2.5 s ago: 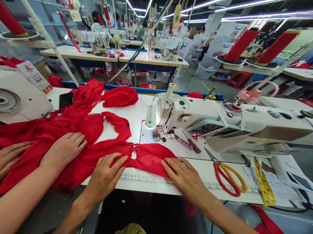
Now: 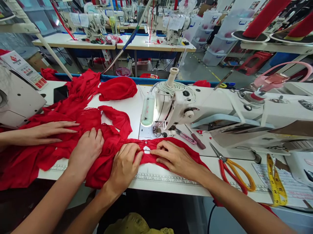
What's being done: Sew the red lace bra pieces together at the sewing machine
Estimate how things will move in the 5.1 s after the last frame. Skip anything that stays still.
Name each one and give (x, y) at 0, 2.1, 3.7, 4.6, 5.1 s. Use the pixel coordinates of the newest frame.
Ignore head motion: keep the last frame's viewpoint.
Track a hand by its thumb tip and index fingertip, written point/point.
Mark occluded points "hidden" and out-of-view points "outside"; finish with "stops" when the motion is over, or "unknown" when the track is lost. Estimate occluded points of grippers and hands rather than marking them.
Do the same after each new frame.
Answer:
red lace bra with keyhole: (147, 153) (138, 161) (141, 157) (144, 159) (142, 154)
left hand: (140, 151)/(140, 152) (101, 145)/(105, 131) (108, 156)/(122, 145) (135, 165)/(140, 163) (136, 161)/(140, 157)
right hand: (158, 157)/(151, 153) (94, 130)/(85, 129) (161, 168)/(147, 162) (159, 165)/(144, 163) (153, 160)/(145, 157)

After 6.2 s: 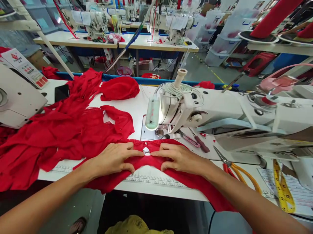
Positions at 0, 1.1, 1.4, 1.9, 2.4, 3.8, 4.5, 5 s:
red lace bra with keyhole: (147, 156) (146, 156) (146, 156) (140, 155) (137, 157) (143, 158) (148, 158) (149, 158)
left hand: (134, 170)/(143, 154) (134, 164)/(141, 157) (135, 165)/(137, 156) (136, 160)/(135, 165) (133, 165)/(137, 163) (130, 166)/(140, 158) (137, 162)/(144, 156) (135, 169)/(145, 153)
right hand: (159, 168)/(150, 155) (159, 168)/(150, 155) (161, 168)/(151, 155) (144, 154)/(143, 157) (143, 154)/(144, 159) (150, 157)/(145, 160) (159, 172)/(149, 160) (162, 176)/(150, 157)

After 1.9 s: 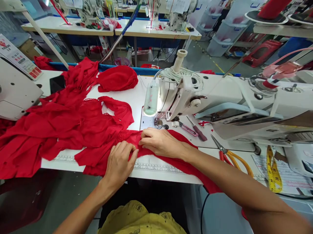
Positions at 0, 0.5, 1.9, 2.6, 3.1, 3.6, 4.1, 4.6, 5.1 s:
red lace bra with keyhole: (139, 144) (136, 146) (142, 146) (147, 147) stops
left hand: (135, 149)/(134, 153) (133, 153)/(136, 151) (130, 155)/(139, 147) (136, 151)/(143, 145) (135, 157)/(143, 142) (133, 160)/(146, 145) (132, 161)/(143, 147) (132, 161)/(143, 146) (134, 162)/(143, 144)
right hand: (143, 142)/(142, 146) (142, 143)/(143, 148) (148, 145)/(144, 149) (157, 159)/(148, 148) (161, 162)/(149, 146) stops

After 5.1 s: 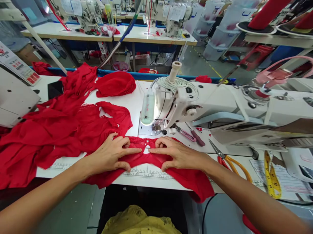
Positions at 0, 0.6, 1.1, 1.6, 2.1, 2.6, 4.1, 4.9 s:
red lace bra with keyhole: (146, 155) (146, 154) (147, 154) (146, 153) (147, 154) (147, 153) (131, 192) (137, 154)
left hand: (132, 169)/(141, 150) (131, 169)/(140, 150) (141, 162)/(145, 153) (133, 164)/(143, 149) (130, 168)/(144, 149) (130, 166)/(144, 149) (122, 186)/(124, 182) (147, 132)/(146, 133)
right hand: (160, 171)/(147, 152) (159, 170)/(146, 152) (154, 163)/(147, 153) (159, 170)/(147, 150) (160, 172)/(148, 151) (161, 173)/(149, 150) (130, 177)/(130, 179) (153, 142)/(152, 145)

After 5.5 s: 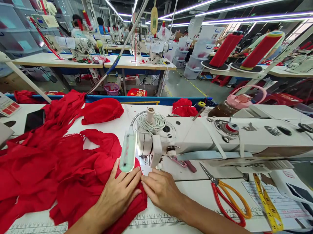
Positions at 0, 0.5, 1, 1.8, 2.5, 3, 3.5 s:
red lace bra with keyhole: (122, 192) (120, 193) (120, 186) (126, 185) (129, 185) (128, 185) (130, 182)
left hand: (137, 184)/(143, 173) (132, 183)/(138, 174) (132, 182)/(137, 174) (137, 175)/(143, 167) (134, 177)/(141, 166) (133, 175)/(140, 166) (133, 176)/(142, 168)
right hand: (145, 178)/(143, 182) (152, 175)/(143, 172) (149, 165)/(142, 166) (151, 178)/(142, 172) (152, 178)/(143, 169) (151, 178)/(144, 173) (152, 176)/(143, 170)

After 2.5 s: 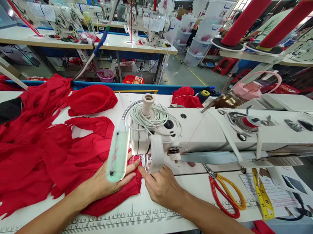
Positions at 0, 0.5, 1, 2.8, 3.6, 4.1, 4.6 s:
red lace bra with keyhole: (123, 182) (122, 182) (124, 180) (123, 172) (107, 181) (97, 184) outside
left hand: (128, 173)/(136, 161) (127, 171)/(135, 161) (127, 173)/(137, 164) (124, 166)/(132, 159) (111, 182)/(127, 174) (111, 195)/(113, 199) outside
right hand: (148, 175)/(139, 166) (147, 175)/(139, 169) (149, 173)/(138, 166) (146, 170)/(138, 161) (147, 169)/(139, 166) (131, 190)/(118, 188) outside

